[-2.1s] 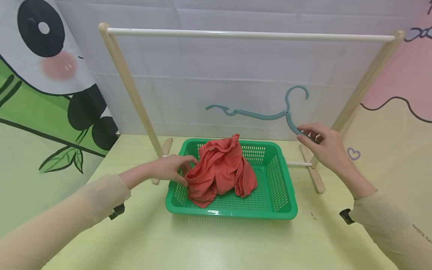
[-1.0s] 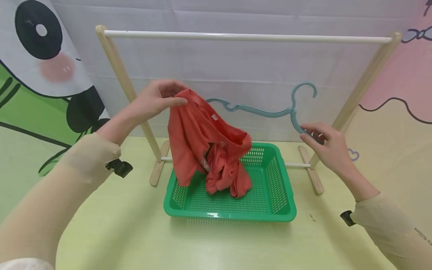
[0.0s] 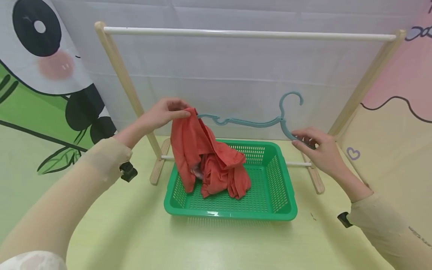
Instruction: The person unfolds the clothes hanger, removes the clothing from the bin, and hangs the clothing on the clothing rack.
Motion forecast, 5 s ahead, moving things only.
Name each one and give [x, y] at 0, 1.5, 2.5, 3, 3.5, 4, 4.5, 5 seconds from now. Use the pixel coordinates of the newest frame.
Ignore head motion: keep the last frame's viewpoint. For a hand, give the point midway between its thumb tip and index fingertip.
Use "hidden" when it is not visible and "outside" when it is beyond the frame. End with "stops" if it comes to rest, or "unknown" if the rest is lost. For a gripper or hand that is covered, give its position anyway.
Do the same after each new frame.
teal plastic clothes hanger: [281, 119] [267, 123] [266, 121] [260, 127] [259, 124] [255, 123] [253, 123] [251, 124]
left hand: [187, 112] [206, 122] [210, 124] [208, 113] [216, 112] [221, 121] [221, 130] [224, 129]
right hand: [286, 139] [274, 141] [272, 139] [269, 144] [265, 142] [262, 141] [260, 141] [258, 140]

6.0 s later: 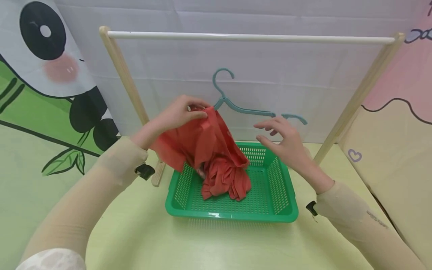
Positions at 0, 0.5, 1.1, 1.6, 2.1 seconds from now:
teal plastic clothes hanger: [225, 99] [216, 84] [199, 66] [193, 68] [188, 83]
coral red T-shirt: [208, 150] [204, 143] [202, 134] [213, 138] [216, 141]
left hand: [205, 112] [196, 100] [182, 86] [176, 87] [173, 101]
right hand: [251, 133] [234, 149] [247, 142] [270, 122] [282, 118]

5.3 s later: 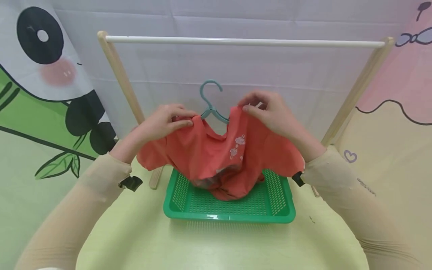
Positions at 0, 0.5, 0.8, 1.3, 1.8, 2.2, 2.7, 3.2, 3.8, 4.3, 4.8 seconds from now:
teal plastic clothes hanger: [212, 110] [208, 101] [211, 100] [217, 102] [224, 98] [234, 94] [244, 88] [247, 93] [247, 90] [241, 96] [228, 93]
coral red T-shirt: [220, 155] [219, 152] [219, 151] [222, 154] [225, 152] [229, 150] [235, 145] [235, 145] [237, 148] [239, 151] [228, 148]
left hand: [190, 120] [188, 113] [190, 113] [195, 114] [189, 115] [177, 113] [168, 104] [158, 96] [177, 108] [194, 113] [184, 111]
right hand: [235, 107] [233, 113] [237, 113] [240, 115] [247, 112] [255, 110] [263, 107] [267, 110] [266, 108] [263, 110] [280, 112]

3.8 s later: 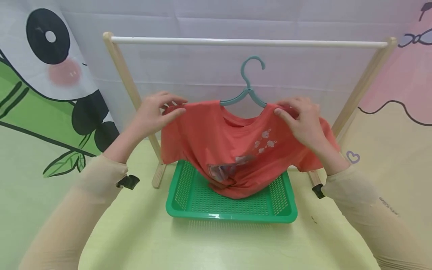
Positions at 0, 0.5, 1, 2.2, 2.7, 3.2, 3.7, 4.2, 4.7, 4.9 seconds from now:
teal plastic clothes hanger: [249, 90] [243, 96] [231, 93] stops
coral red T-shirt: [240, 148] [241, 150] [231, 148] [232, 150] stops
left hand: [180, 108] [198, 113] [187, 110] [186, 111] [186, 113] [182, 112] [180, 113] [182, 117] stops
right hand: [268, 108] [265, 110] [282, 112] [272, 113] [266, 111] stops

